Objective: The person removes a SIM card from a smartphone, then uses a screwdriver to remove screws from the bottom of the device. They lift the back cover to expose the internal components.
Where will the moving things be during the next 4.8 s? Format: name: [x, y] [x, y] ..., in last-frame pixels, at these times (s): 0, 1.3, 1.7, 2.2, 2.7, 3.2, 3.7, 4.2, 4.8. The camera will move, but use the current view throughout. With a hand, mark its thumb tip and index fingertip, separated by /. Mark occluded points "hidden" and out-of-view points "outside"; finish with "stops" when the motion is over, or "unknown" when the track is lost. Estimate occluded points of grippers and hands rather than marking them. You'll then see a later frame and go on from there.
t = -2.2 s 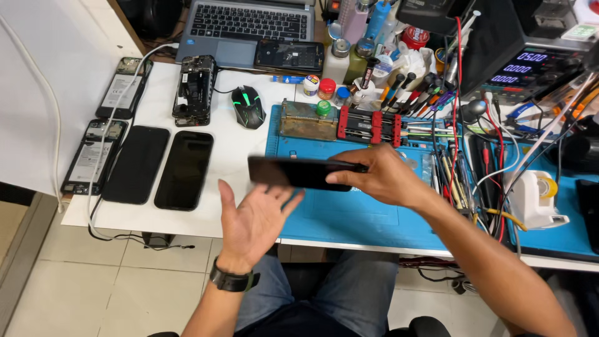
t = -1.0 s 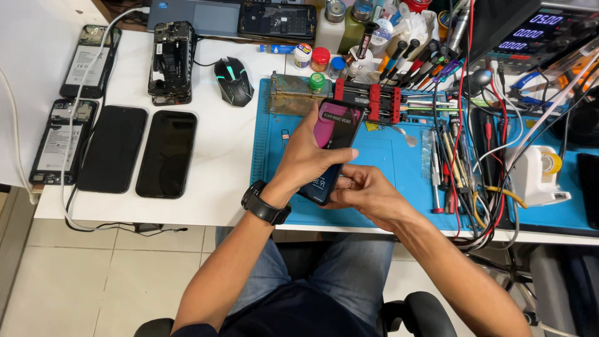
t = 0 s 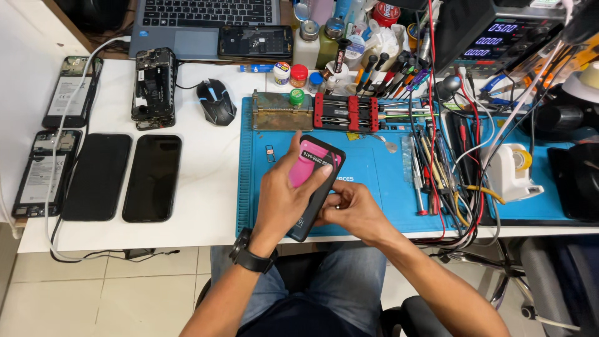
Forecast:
black smartphone with pink portrait wallpaper: [310, 187] [300, 198] [292, 203] [281, 227] [301, 145] [276, 148] [295, 141] [323, 157] [317, 172]
left hand: [330, 170]/[300, 132] [325, 213]/[295, 148] [311, 227]/[306, 158] [291, 254]/[324, 173] [290, 170]/[227, 139] [304, 137]/[243, 128] [322, 156]/[264, 90] [349, 161]/[321, 103] [341, 186]/[310, 123]
right hand: [315, 216]/[304, 194] [329, 198]/[319, 173] [328, 212]/[316, 191] [323, 241]/[302, 195] [339, 183]/[338, 148] [310, 193]/[309, 170] [309, 200]/[308, 179] [307, 211]/[303, 192] [350, 169]/[336, 153]

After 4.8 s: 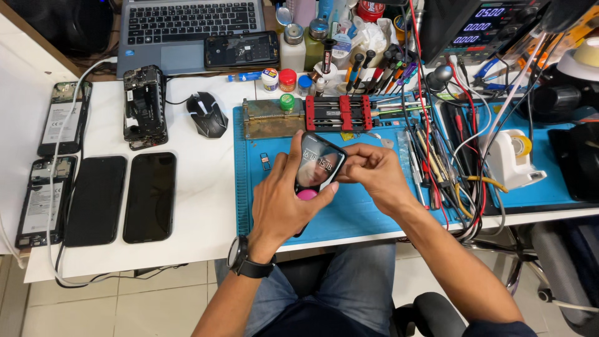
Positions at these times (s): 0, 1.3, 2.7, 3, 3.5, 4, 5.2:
black smartphone with pink portrait wallpaper: [312, 178] [289, 163] [313, 169] [311, 174] [300, 182] [303, 186] [316, 147]
left hand: [336, 190]/[300, 129] [320, 188]/[257, 139] [306, 217]/[297, 132] [296, 218]/[301, 134] [277, 215]/[309, 150] [273, 208]/[320, 160] [309, 148]/[286, 160]
right hand: [346, 171]/[330, 156] [327, 210]/[316, 182] [346, 168]/[335, 132] [348, 173]/[337, 145] [348, 195]/[332, 173] [350, 211]/[333, 189] [344, 172]/[342, 153]

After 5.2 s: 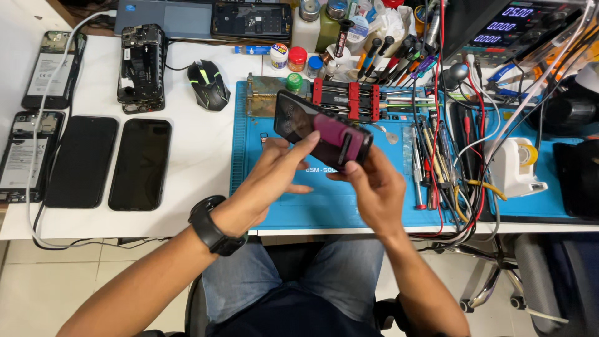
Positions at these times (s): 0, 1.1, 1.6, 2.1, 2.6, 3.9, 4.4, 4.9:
black smartphone with pink portrait wallpaper: [323, 133] [311, 166] [306, 169] [270, 165] [262, 162] [241, 161] [259, 161] [269, 161]
left hand: [318, 132]/[290, 143] [318, 168]/[335, 151] [327, 159]/[318, 147] [264, 145]/[255, 130] [253, 139]/[241, 124] [199, 140]/[191, 137] [224, 135]/[215, 125] [240, 143]/[228, 128]
right hand: [350, 162]/[350, 142] [342, 165]/[329, 143] [321, 199]/[311, 196] [303, 202]/[289, 195] [302, 206]/[284, 185] [282, 194]/[273, 178] [306, 198]/[295, 177] [315, 196]/[306, 177]

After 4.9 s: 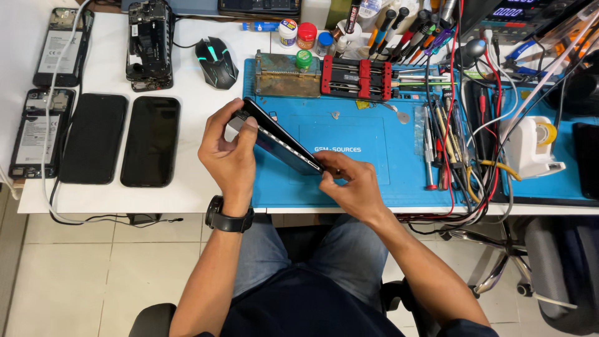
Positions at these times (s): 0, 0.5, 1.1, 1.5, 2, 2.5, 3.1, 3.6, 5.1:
black smartphone with pink portrait wallpaper: [279, 138] [310, 135] [293, 158] [296, 160] [300, 165] [296, 179] [298, 181] [297, 167] [286, 165]
left hand: [251, 118]/[239, 103] [305, 143]/[257, 110] [305, 190]/[273, 130] [303, 196]/[277, 132] [292, 201]/[288, 136] [275, 201]/[308, 158] [282, 192]/[315, 168] [292, 169]/[315, 153] [269, 170]/[290, 148]
right hand: [325, 175]/[316, 155] [337, 132]/[336, 126] [315, 161]/[301, 136] [332, 150]/[318, 127] [343, 164]/[330, 149] [348, 202]/[331, 185] [355, 177]/[336, 161] [351, 167]/[335, 160] [334, 185]/[325, 173]

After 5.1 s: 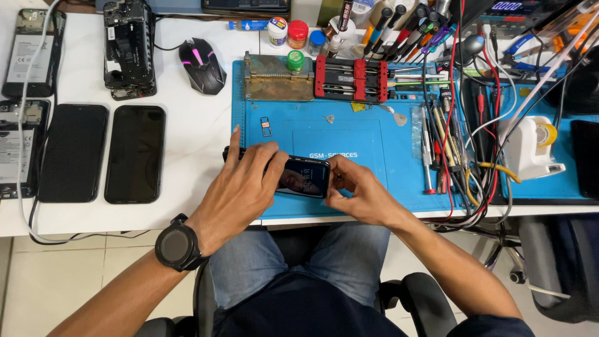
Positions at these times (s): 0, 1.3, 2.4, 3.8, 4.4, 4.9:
black smartphone with pink portrait wallpaper: [279, 174] [300, 170] [310, 213] [286, 300] [306, 290] [303, 169]
left hand: [261, 180]/[283, 157] [309, 191]/[301, 150] [305, 238]/[323, 178] [283, 305]/[301, 299] [299, 323]/[324, 265] [305, 172]/[307, 169]
right hand: [329, 192]/[320, 181] [297, 240]/[307, 157] [372, 213]/[346, 183] [343, 317]/[318, 303] [351, 293]/[331, 261] [342, 183]/[335, 167]

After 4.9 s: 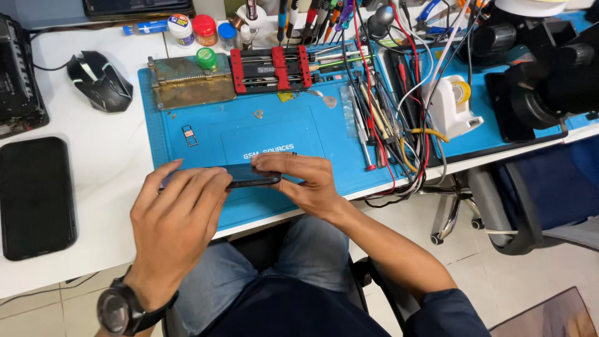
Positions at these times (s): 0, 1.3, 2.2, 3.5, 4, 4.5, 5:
black smartphone with pink portrait wallpaper: [223, 178] [212, 192] [217, 193] [210, 182] [210, 171] [212, 170] [215, 167]
slim metal pry tool: hidden hidden [458, 92] [308, 138] [307, 133] stops
left hand: [225, 181]/[227, 177] [222, 189]/[227, 187] [240, 187]/[240, 193] [239, 174]/[235, 178] [233, 161]/[234, 170] [230, 164]/[236, 168] [218, 175]/[238, 164]
right hand: [269, 184]/[259, 168] [386, 71]/[370, 67] [475, 60]/[467, 66] [267, 167]/[264, 166] [270, 163]/[265, 164] [270, 158]/[265, 159] [273, 157]/[274, 161]

